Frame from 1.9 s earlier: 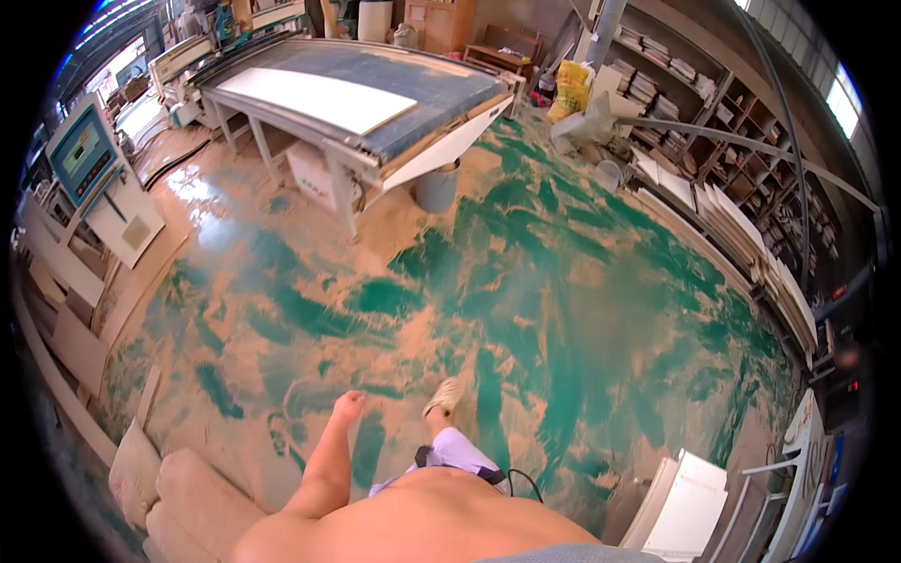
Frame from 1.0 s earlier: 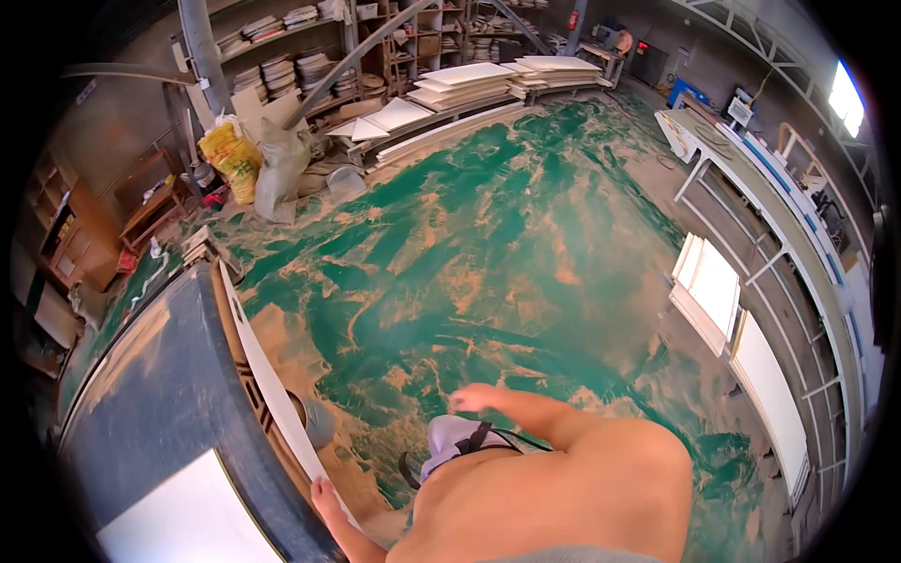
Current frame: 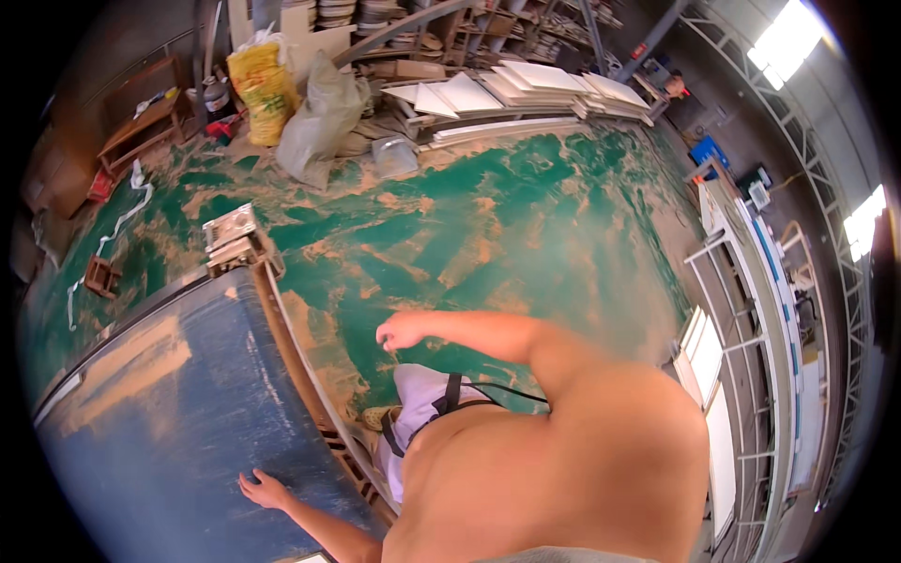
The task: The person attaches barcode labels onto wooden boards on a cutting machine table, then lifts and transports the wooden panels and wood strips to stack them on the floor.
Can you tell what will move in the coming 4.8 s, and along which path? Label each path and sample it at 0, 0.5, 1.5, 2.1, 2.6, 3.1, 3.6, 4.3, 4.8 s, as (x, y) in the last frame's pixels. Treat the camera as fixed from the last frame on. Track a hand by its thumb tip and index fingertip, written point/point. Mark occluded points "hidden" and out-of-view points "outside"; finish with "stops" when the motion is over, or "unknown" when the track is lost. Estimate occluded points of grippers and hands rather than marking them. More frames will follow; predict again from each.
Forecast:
large white offcut board: hidden (52, 398) hidden hidden hidden hidden hidden hidden (60, 361)
right hand: (385, 349)/(379, 341) (167, 404)/(160, 395) (88, 358)/(83, 350) (128, 297)/(125, 287) unknown

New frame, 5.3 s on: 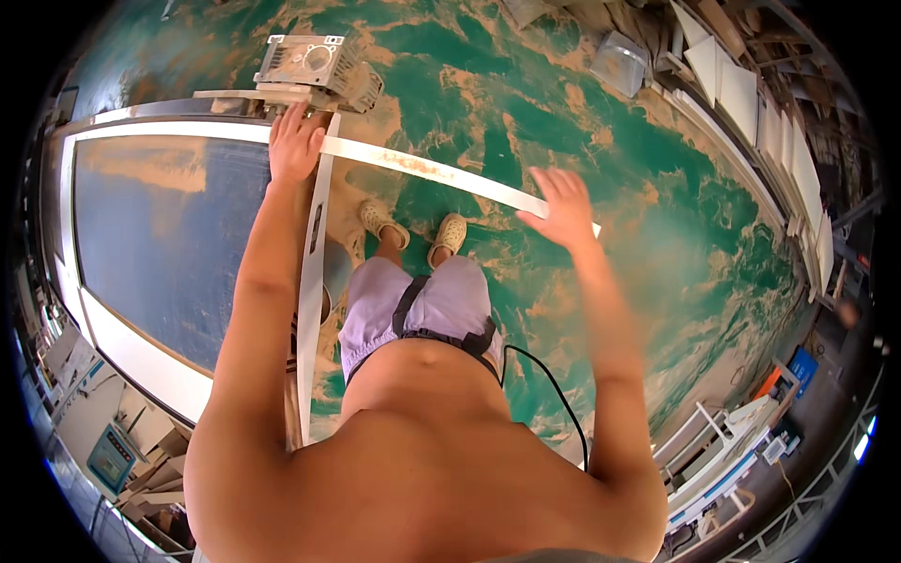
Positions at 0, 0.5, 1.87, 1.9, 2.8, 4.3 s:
large white offcut board: (65, 225) (91, 213) (52, 288) (51, 289) (47, 277) (58, 251)
white wood strip: hidden hidden (163, 139) (163, 139) (164, 170) (187, 236)
left hand: (322, 129)/(318, 110) (328, 125)/(325, 106) (246, 297)/(242, 291) (243, 295)/(239, 290) (166, 200)/(159, 198) (201, 263)/(200, 264)
right hand: (527, 212)/(538, 170) (475, 196)/(480, 182) (236, 138)/(240, 109) (236, 139)/(240, 110) (278, 185)/(280, 139) (296, 228)/(286, 190)

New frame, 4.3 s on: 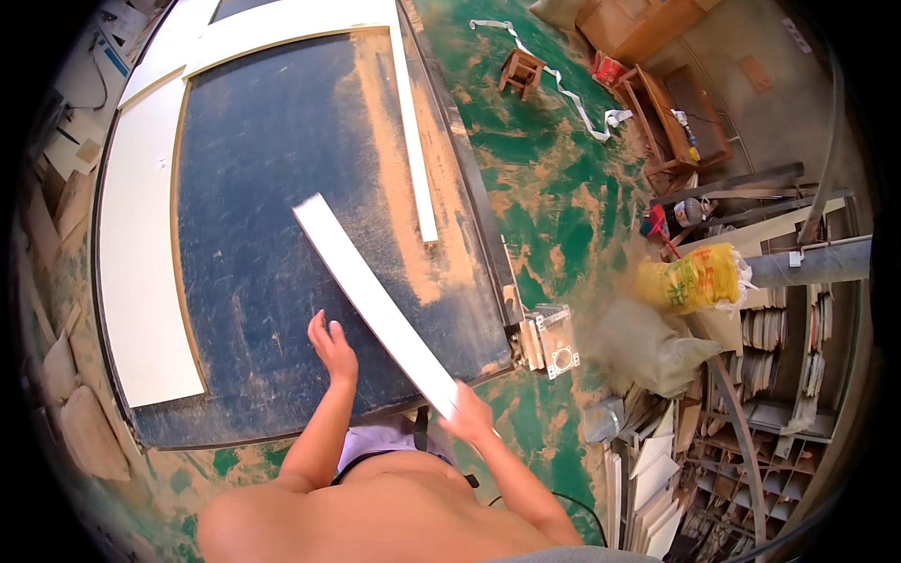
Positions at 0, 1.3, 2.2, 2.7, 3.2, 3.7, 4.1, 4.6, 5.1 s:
large white offcut board: (268, 25) (212, 63) (309, 182) (322, 164) (286, 172) (235, 249) stops
white wood strip: (369, 310) (378, 333) (378, 333) (378, 333) (378, 333) (378, 333) (339, 332) (324, 353) (369, 436)
white wood strip: (380, 303) (397, 300) (397, 300) (397, 300) (397, 300) (397, 300) (350, 350) (325, 359) (375, 446)
long white wood strip: hidden (416, 162) (499, 343) (497, 348) (495, 376) (369, 256) (332, 296) (312, 318) (375, 426)
left hand: (334, 322)/(324, 311) (384, 326)/(376, 305) (466, 184)/(456, 161) (450, 182)/(445, 157) (435, 165)/(433, 150) (280, 375)/(276, 363) (294, 467)/(290, 458) (331, 359)/(329, 349) (340, 381)/(377, 384)
right hand: (444, 418)/(459, 385) (448, 290)/(465, 276) (520, 493)/(535, 483) (525, 503)/(537, 494) (538, 529)/(542, 514) (422, 373)/(445, 334) (401, 384)/(406, 352) (391, 418)/(403, 383) (416, 496)/(430, 475)

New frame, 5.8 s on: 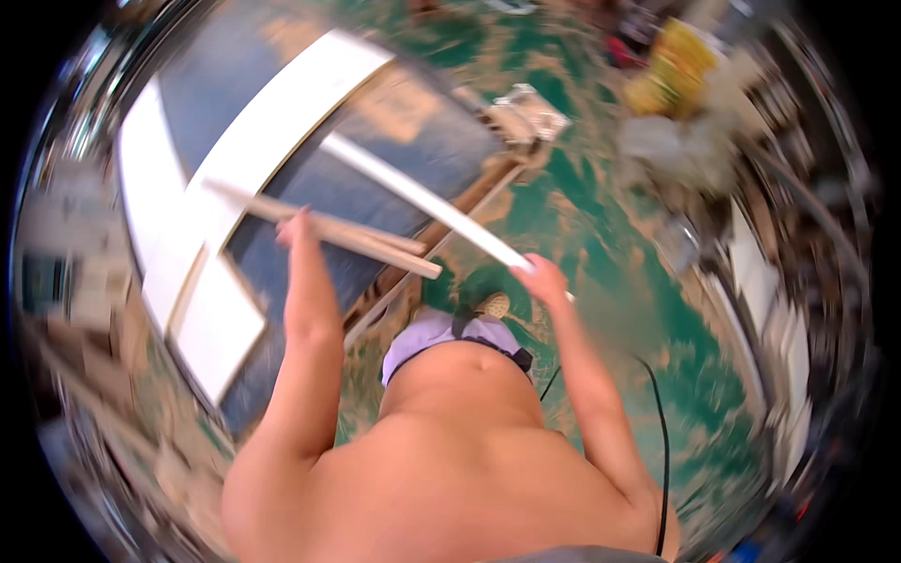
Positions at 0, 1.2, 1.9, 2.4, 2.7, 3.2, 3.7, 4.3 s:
white wood strip: (321, 228) (311, 223) (311, 223) (343, 199) (349, 210) (343, 210) (292, 201) (283, 189)
white wood strip: (338, 236) (321, 264) (312, 251) (304, 249) stops
long white wood strip: (439, 210) (437, 189) (353, 136) (346, 164) stops
broken white wood strip: hidden hidden hidden hidden hidden hidden (403, 217) (317, 169)
left hand: (309, 203)/(287, 221) (386, 168)/(365, 155) (324, 217)/(296, 226) (330, 203)/(303, 197) (377, 187)/(361, 170) (384, 200)/(370, 178) (392, 205)/(383, 188) (325, 248)/(300, 250)
right hand: (510, 270)/(522, 260) (526, 246)/(532, 234) (427, 198)/(428, 165) (450, 252)/(453, 237) (473, 270)/(474, 254) (461, 265)/(461, 252) (481, 215)/(472, 205) (403, 295)/(411, 268)

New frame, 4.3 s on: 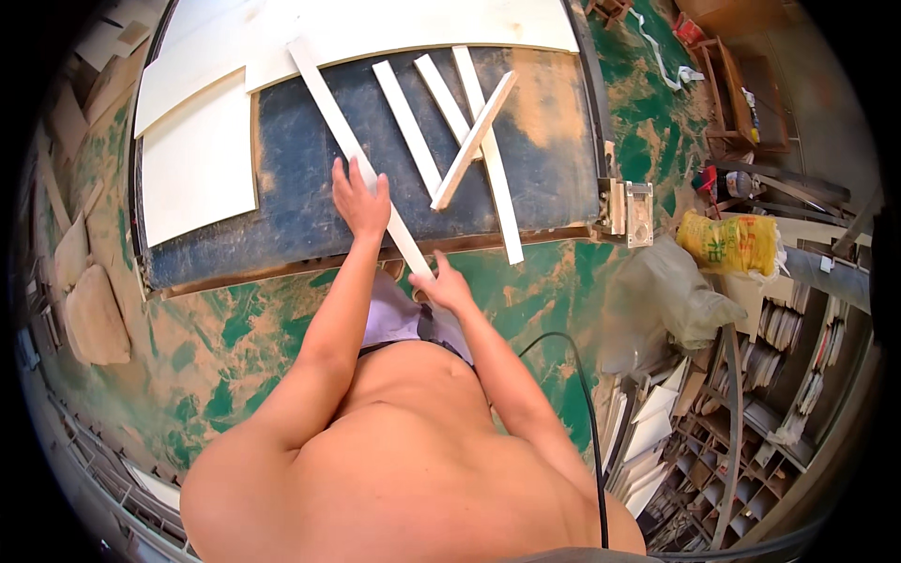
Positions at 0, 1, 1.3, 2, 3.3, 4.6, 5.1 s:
white wood strip: (360, 162) (386, 207) (401, 209) (506, 134) (495, 147) (605, 535) outside
long white wood strip: (491, 155) (491, 155) (491, 155) (491, 155) (471, 210) (601, 537) (593, 560)
bundle of white wood strips: hidden hidden hidden (397, 93) (460, 161) (606, 515) (602, 547)
left hand: (381, 176)/(354, 158) (366, 155)/(349, 134) (362, 149)/(325, 131) (416, 111)/(383, 69) (467, 179)/(443, 167) (595, 511)/(595, 502) (597, 548)/(594, 543)
right hand: (418, 275)/(439, 251) (470, 333)/(480, 313) (497, 317)/(501, 299) (496, 223)/(518, 199) (471, 186)/(481, 188) (580, 533)/(585, 530) outside

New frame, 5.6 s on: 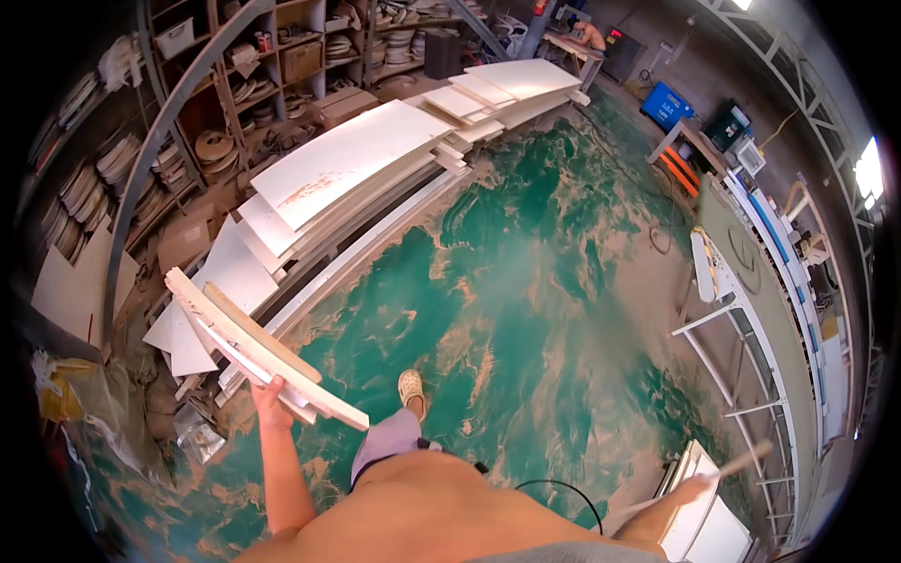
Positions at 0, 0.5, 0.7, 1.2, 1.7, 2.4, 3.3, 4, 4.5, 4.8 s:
white wood strip: (697, 481) (643, 358) (643, 283) (522, 114) (471, 96) (449, 85) stops
long white wood strip: (268, 355) (445, 180) (479, 153) (465, 120) (451, 100) (455, 109) (457, 104) (460, 106) (455, 103) (448, 111)
bundle of white wood strips: (253, 348) (434, 171) (468, 147) (454, 118) (443, 103) (447, 113) stops
left hand: (282, 377)/(272, 356) (435, 171)/(439, 174) (478, 148)/(474, 151) (469, 121)/(460, 124) (460, 101)/(447, 108) (464, 111)/(453, 116) stops
right hand: (710, 472)/(715, 479) (625, 393)/(631, 392) (631, 318)/(638, 317) (524, 142)/(528, 140) (467, 112)/(470, 109) (451, 113)/(448, 118) (457, 106)/(454, 109) (458, 109)/(456, 110) (451, 103)/(453, 105) (442, 111)/(445, 108)

